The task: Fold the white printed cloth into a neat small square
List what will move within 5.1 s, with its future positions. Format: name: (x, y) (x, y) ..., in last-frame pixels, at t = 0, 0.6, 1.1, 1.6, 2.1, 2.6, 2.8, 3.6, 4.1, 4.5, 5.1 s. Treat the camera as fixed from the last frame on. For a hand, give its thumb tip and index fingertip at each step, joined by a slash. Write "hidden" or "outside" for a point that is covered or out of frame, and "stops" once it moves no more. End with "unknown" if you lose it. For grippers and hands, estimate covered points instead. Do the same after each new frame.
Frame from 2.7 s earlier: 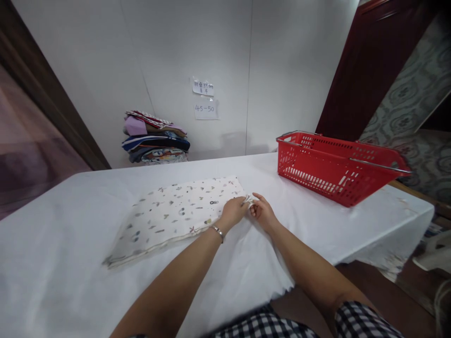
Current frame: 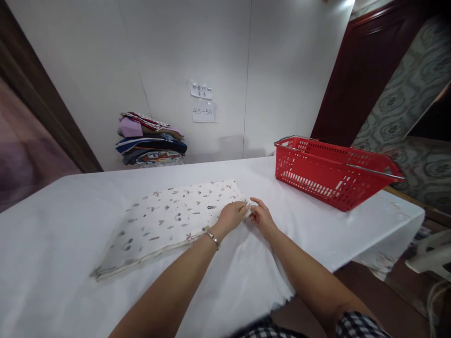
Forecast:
white printed cloth: (175, 221) (176, 219) (184, 216) (188, 216) (193, 210) (187, 157) (183, 144) (190, 208) stops
left hand: (247, 206)/(247, 215) (249, 211)/(252, 216) (203, 235)/(216, 219) (99, 272)/(127, 246) (69, 257)/(108, 237) unknown
right hand: (252, 206)/(250, 199) (251, 203)/(249, 202) (252, 207)/(251, 204) (251, 211)/(249, 206) (261, 190)/(256, 190) (249, 130)/(245, 128) (250, 136)/(247, 134) (249, 209)/(247, 210) (227, 207)/(227, 197) (220, 193)/(222, 185) (211, 184)/(217, 178)

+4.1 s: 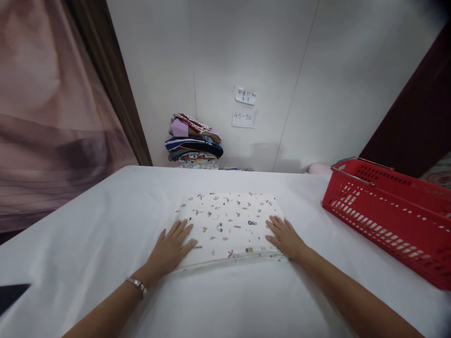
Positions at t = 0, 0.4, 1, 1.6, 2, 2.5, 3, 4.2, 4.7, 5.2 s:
left hand: (195, 240)/(194, 224) (202, 221)/(200, 210) (205, 207)/(197, 199) (205, 207)/(198, 199) (204, 204)/(197, 197) (197, 235)/(195, 222) (201, 268)/(205, 248) (215, 276)/(221, 249) (201, 243)/(198, 228) (204, 218)/(197, 207)
right hand: (268, 234)/(266, 220) (261, 215)/(262, 203) (249, 199)/(254, 192) (231, 202)/(234, 194) (245, 208)/(246, 200) (271, 235)/(269, 224) (266, 262)/(259, 242) (246, 278)/(240, 249) (262, 224)/(262, 211) (252, 210)/(254, 200)

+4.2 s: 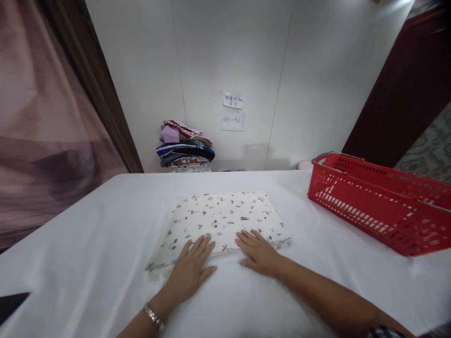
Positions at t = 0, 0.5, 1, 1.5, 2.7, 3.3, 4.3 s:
left hand: (213, 266)/(217, 242) (198, 239)/(195, 226) (199, 216)/(192, 207) (193, 211)/(185, 204) (205, 227)/(202, 216) (240, 250)/(240, 239) (233, 249)/(237, 242)
right hand: (241, 264)/(235, 240) (254, 216)/(253, 206) (245, 206)/(246, 197) (236, 199)/(238, 192) (247, 221)/(247, 212) (290, 228)/(293, 237) (286, 237)/(293, 243)

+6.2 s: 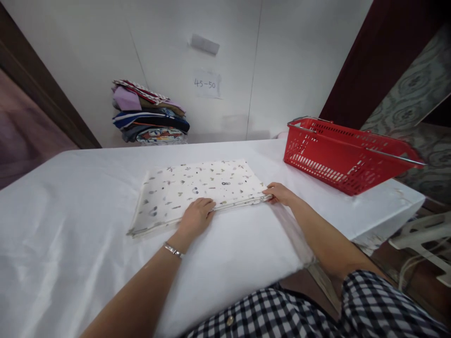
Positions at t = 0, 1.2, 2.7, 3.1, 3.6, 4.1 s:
left hand: (212, 210)/(216, 205) (215, 210)/(222, 204) (156, 233)/(168, 217) (202, 218)/(201, 217) (199, 219)/(199, 218) (193, 219)/(191, 222)
right hand: (261, 191)/(265, 189) (264, 190)/(265, 188) (265, 194)/(266, 187) (232, 209)/(229, 210) (235, 209)/(231, 211) (236, 209)/(231, 209)

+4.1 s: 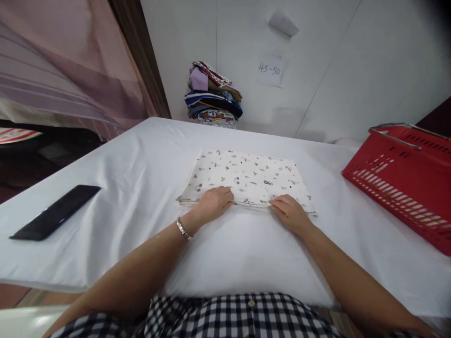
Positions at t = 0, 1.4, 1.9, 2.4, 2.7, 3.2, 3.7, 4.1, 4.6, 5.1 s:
left hand: (232, 201)/(229, 203) (237, 202)/(236, 204) (236, 198)/(236, 199) (234, 198)/(240, 196) (243, 203)/(244, 204) (245, 202)/(245, 205) (244, 200)/(245, 203) (244, 198)/(244, 201) (242, 205)/(242, 205) (222, 201)/(229, 200)
right hand: (275, 207)/(268, 205) (272, 206)/(269, 208) (271, 205)/(267, 206) (275, 204)/(269, 204) (274, 204)/(269, 205) (274, 205)/(268, 205) (267, 206)/(264, 197) stops

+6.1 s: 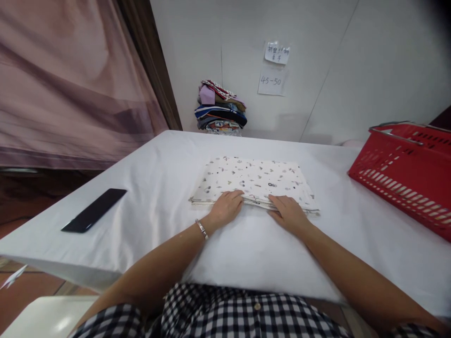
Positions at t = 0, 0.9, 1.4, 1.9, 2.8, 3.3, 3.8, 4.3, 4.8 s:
left hand: (242, 202)/(242, 204) (239, 205)/(242, 206) (232, 207)/(240, 205) (221, 202)/(229, 200) (222, 184)/(224, 175) (226, 171)/(221, 166) (237, 165)/(232, 159) (235, 164)/(231, 158) (220, 165)/(216, 160)
right hand: (272, 210)/(268, 198) (277, 208)/(269, 199) (306, 209)/(290, 196) (313, 211)/(300, 203) (296, 193)/(291, 184) (271, 173)/(274, 167) (259, 165)/(261, 160) (277, 168)/(281, 163) (287, 173)/(290, 169)

